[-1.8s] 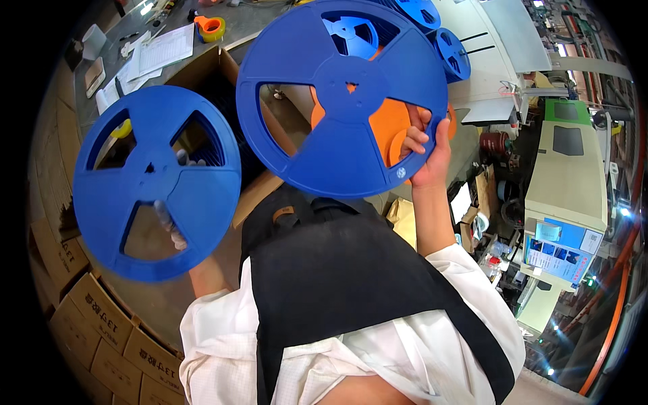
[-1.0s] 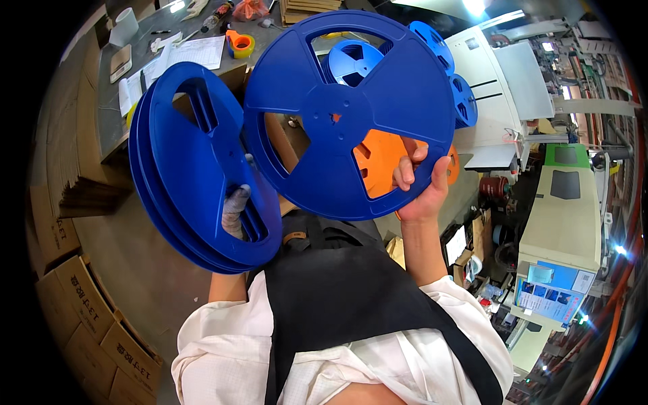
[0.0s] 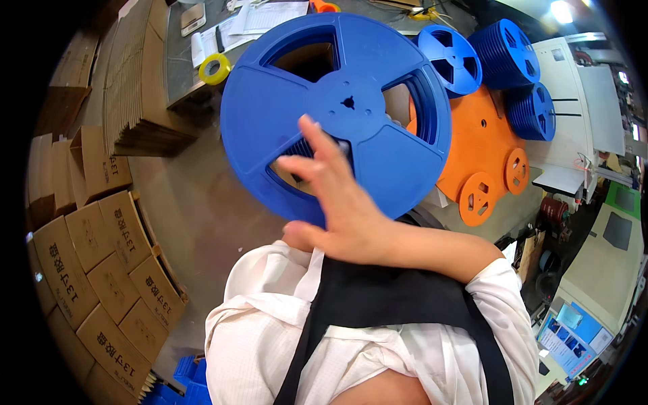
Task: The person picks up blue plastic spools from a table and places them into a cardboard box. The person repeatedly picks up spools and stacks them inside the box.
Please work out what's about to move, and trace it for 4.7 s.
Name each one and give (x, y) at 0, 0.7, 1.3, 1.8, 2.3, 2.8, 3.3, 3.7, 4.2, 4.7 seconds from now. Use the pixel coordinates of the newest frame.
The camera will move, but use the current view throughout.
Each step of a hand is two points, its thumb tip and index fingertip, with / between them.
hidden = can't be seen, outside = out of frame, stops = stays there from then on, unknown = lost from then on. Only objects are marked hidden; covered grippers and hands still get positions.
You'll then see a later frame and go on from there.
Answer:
small stack of blue spools: (337, 119) (286, 131) (299, 112) (292, 147) (292, 147) (292, 147) (292, 147) (292, 147) hidden hidden
single blue spool: (340, 113) (296, 125) (308, 108) hidden hidden hidden hidden hidden hidden hidden
stack of blue spools: (449, 61) (449, 61) (449, 61) (449, 61) (446, 62) (458, 55) (406, 94) (379, 115) (375, 100) (367, 105)
left hand: (332, 137)/(356, 122) (286, 127)/(294, 125) (294, 113)/(300, 115) (295, 171)/(293, 177) (324, 231)/(320, 233) (328, 215)/(325, 213) (290, 100)/(274, 89) (335, 122)/(315, 101) (311, 131)/(293, 120) (260, 161)/(287, 127)
right hand: (295, 221)/(292, 161) (407, 178)/(402, 173) (403, 193)/(398, 192) (418, 156)/(414, 155) (424, 90)/(429, 82) (447, 76)/(447, 72) (498, 112)/(482, 110) (474, 122)/(455, 122) (458, 93)/(436, 95) (415, 106)/(393, 111)

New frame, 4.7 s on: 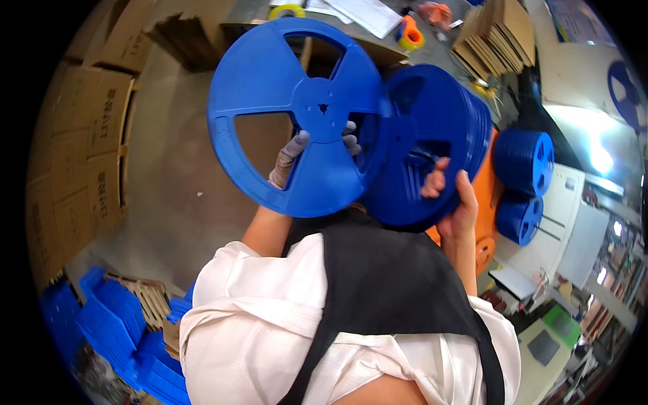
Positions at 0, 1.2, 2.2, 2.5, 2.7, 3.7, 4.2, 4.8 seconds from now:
stack of blue spools: (423, 145) (456, 151) (422, 156) (427, 155) (432, 155) (436, 136) (404, 123) (439, 168)
small stack of blue spools: (302, 116) (237, 119) (300, 131) (301, 123) (298, 121) (268, 114) (333, 124) (317, 123)
left hand: (311, 132)/(345, 118) (211, 136)/(260, 94) (293, 152)/(339, 139) (270, 142)/(327, 125) (269, 142)/(324, 126) (301, 136)/(316, 123) (331, 141)/(370, 136) (293, 132)/(341, 123)
right hand: (463, 171)/(441, 163) (532, 228)/(511, 221) (437, 172)/(434, 160) (455, 180)/(453, 166) (472, 188)/(466, 172) (481, 188)/(474, 160) (393, 186)/(397, 150) (476, 177)/(465, 167)

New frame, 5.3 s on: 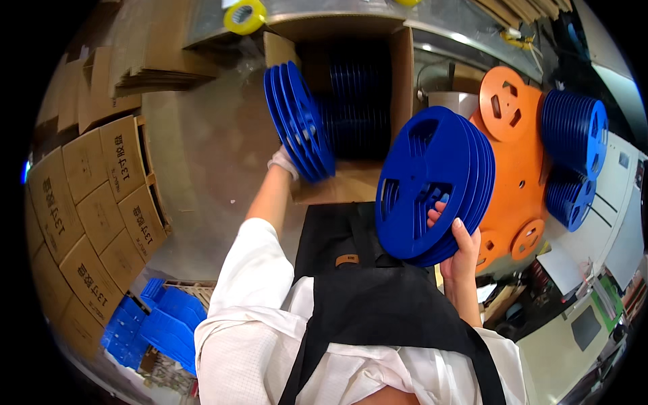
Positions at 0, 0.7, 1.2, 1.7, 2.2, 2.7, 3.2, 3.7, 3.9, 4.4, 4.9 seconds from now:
stack of blue spools: (435, 186) (429, 186) (447, 185) (463, 142) (441, 145) (442, 179) (474, 176) (458, 151) (451, 151) (399, 146) (495, 181)
small stack of blue spools: (300, 122) (318, 93) (315, 130) stops
small stack of blue spools: hidden hidden hidden hidden hidden (291, 152) (298, 160) (199, 187) (199, 193) (329, 132) (294, 160)
left hand: (296, 117)/(307, 117) (313, 94)/(320, 98) (285, 171)/(293, 171) (290, 160)/(293, 147) (263, 170)/(250, 148) (306, 230)/(337, 178) (228, 227)/(305, 196) (177, 256)/(194, 212) (181, 258)/(194, 206) (335, 224)/(360, 185) (243, 222)/(302, 208)
right hand: (458, 219)/(451, 201) (444, 218)/(438, 205) (476, 235)/(469, 211) (536, 274)/(538, 242) (526, 273)/(528, 235) (455, 296)/(460, 237) (508, 261)/(500, 227) (538, 278)/(532, 239) (536, 273)/(530, 233) (368, 336)/(376, 281) (534, 265)/(524, 232)

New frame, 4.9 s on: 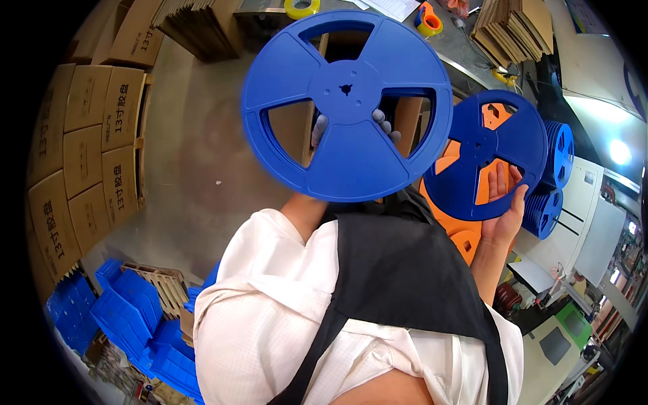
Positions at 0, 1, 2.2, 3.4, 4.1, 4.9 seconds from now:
stack of blue spools: (486, 154) (480, 125) (341, 105) (349, 72) hidden hidden
small stack of blue spools: (346, 104) (300, 98) (342, 106) (339, 68) stops
left hand: (321, 115)/(376, 114) (330, 104)/(354, 92) (331, 109)/(370, 105) (312, 138)/(313, 147) (327, 179)/(321, 179) (347, 199)/(342, 193)
right hand: (528, 186)/(516, 167) (543, 200)/(532, 173) (455, 153)/(450, 143) (437, 195)/(431, 191) (529, 145)/(534, 146) (526, 149)/(530, 148)

